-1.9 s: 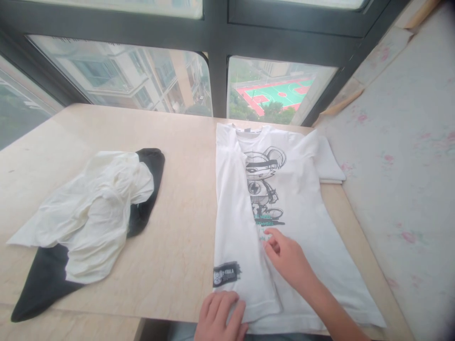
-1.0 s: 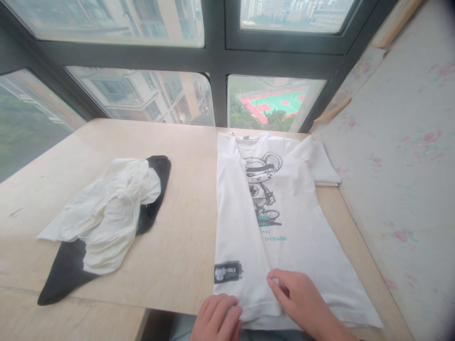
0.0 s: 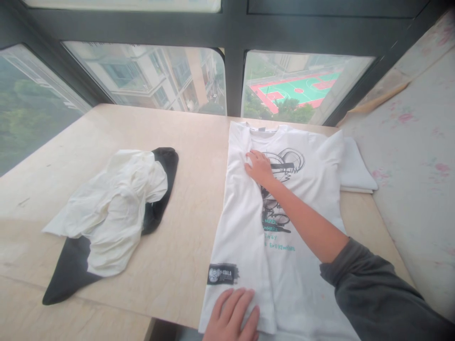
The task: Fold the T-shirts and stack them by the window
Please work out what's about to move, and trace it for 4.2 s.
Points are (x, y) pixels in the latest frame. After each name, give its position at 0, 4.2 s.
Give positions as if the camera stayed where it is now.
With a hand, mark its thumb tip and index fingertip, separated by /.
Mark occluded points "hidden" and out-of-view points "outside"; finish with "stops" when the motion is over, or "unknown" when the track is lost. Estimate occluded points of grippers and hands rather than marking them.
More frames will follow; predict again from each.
white T-shirt with koala print: (281, 227) (275, 220)
left hand: (256, 324)/(255, 310) (263, 308)/(256, 278)
right hand: (247, 164)/(246, 155) (234, 146)/(235, 139)

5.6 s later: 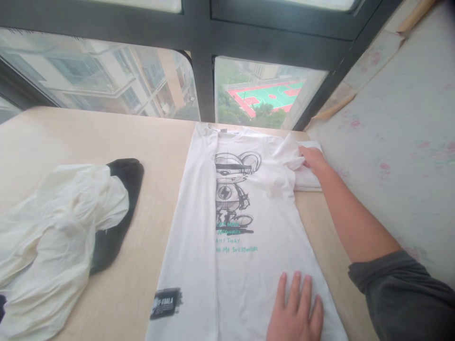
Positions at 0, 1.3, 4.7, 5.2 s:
white T-shirt with koala print: (242, 232) (244, 228) (221, 243) (218, 238)
left hand: outside/(322, 299) (319, 309)/(310, 276) unknown
right hand: (300, 147)/(299, 148) (294, 142)/(292, 134) (234, 149)/(233, 144) (240, 151)/(237, 147)

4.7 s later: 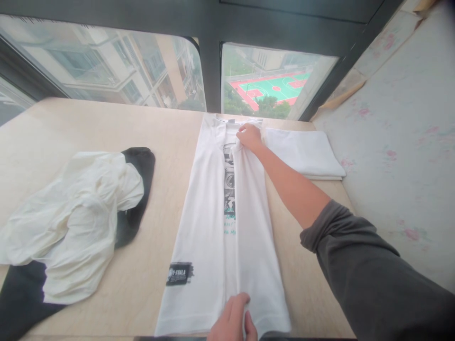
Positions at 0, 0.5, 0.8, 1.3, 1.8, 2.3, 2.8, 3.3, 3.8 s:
white T-shirt with koala print: (227, 227) (224, 223) (225, 216) (229, 203) (229, 199) stops
right hand: (240, 138)/(238, 134) (246, 140)/(242, 136) (248, 129)/(244, 125) (249, 122)/(248, 122) (243, 112)/(242, 113) (253, 115)/(248, 116) (245, 120)/(241, 120) (221, 119)/(218, 120) (228, 133)/(224, 130)

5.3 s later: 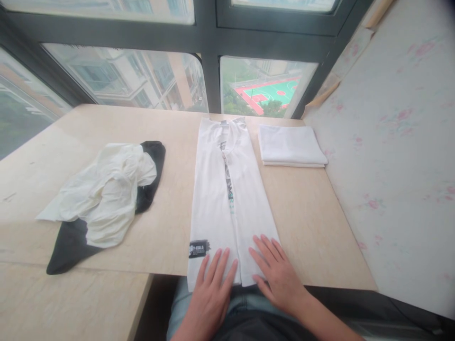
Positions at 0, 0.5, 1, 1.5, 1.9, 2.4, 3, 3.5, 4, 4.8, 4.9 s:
white T-shirt with koala print: (231, 204) (231, 205) (232, 214) (238, 226) (232, 184) (230, 184) (229, 183) (230, 181) (231, 184) stops
left hand: (229, 286)/(239, 263) (217, 281)/(229, 265) (196, 296)/(212, 288) (192, 315)/(204, 313) (200, 174)/(197, 167) (201, 180)/(195, 173) (199, 176)/(195, 165) (196, 226)/(188, 217) (201, 226)/(196, 220) (248, 233)/(247, 213) (250, 234)/(249, 212)
right hand: (258, 277)/(248, 252) (268, 280)/(250, 258) (284, 285)/(265, 280) (308, 273)/(293, 275) (261, 168)/(261, 159) (263, 176)/(264, 171) (262, 170)/(260, 163) (276, 209)/(274, 205) (275, 210)/(274, 205) (249, 225)/(241, 209) (248, 226)/(244, 209)

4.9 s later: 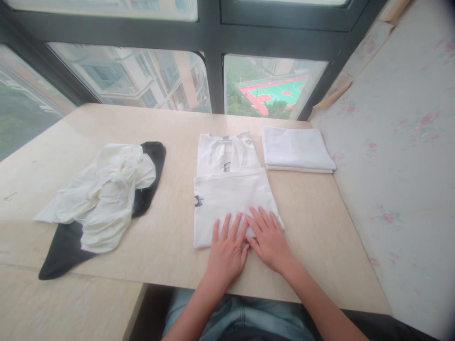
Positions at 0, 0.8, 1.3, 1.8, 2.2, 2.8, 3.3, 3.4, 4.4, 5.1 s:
white T-shirt with koala print: (233, 192) (234, 210) (239, 238) (233, 252) (232, 208) stops
left hand: (251, 244)/(250, 220) (229, 298)/(225, 261) (191, 315)/(208, 305) (156, 284)/(155, 271) (199, 181)/(196, 175) (232, 210)/(230, 191) (206, 206)/(203, 191) (194, 211)/(191, 197) (217, 247)/(220, 240) (211, 237)/(209, 228)
right hand: (249, 235)/(245, 215) (262, 273)/(260, 243) (299, 302)/(279, 293) (319, 274)/(311, 266) (266, 176)/(267, 169) (236, 206)/(236, 190) (256, 201)/(261, 187) (272, 202)/(275, 190) (265, 249)/(253, 245) (265, 220)/(265, 213)

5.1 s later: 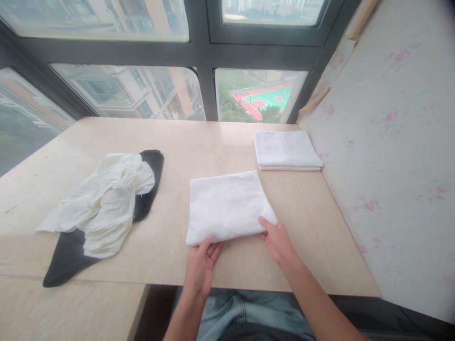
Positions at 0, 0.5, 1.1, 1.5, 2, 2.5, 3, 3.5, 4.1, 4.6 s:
white T-shirt with koala print: (229, 207) (241, 204) (239, 198) (270, 138) (283, 143) (284, 144) (284, 145) (288, 148) stops
left hand: (210, 235)/(208, 228) (203, 212)/(211, 215) (213, 203)/(210, 198) (237, 132)/(235, 125) (264, 149)/(260, 145) (264, 152)/(260, 144) (284, 175)/(287, 159) (241, 204)/(240, 191) (142, 205)/(123, 200) (149, 179)/(151, 187)
right hand: (260, 217)/(260, 211) (273, 204)/(268, 204) (279, 192)/(274, 191) (316, 120)/(310, 124) (315, 146)/(318, 143) (319, 148)/(316, 146) (305, 160)/(307, 154) (280, 189)/(279, 180) (273, 194)/(271, 185) (273, 195)/(271, 186)

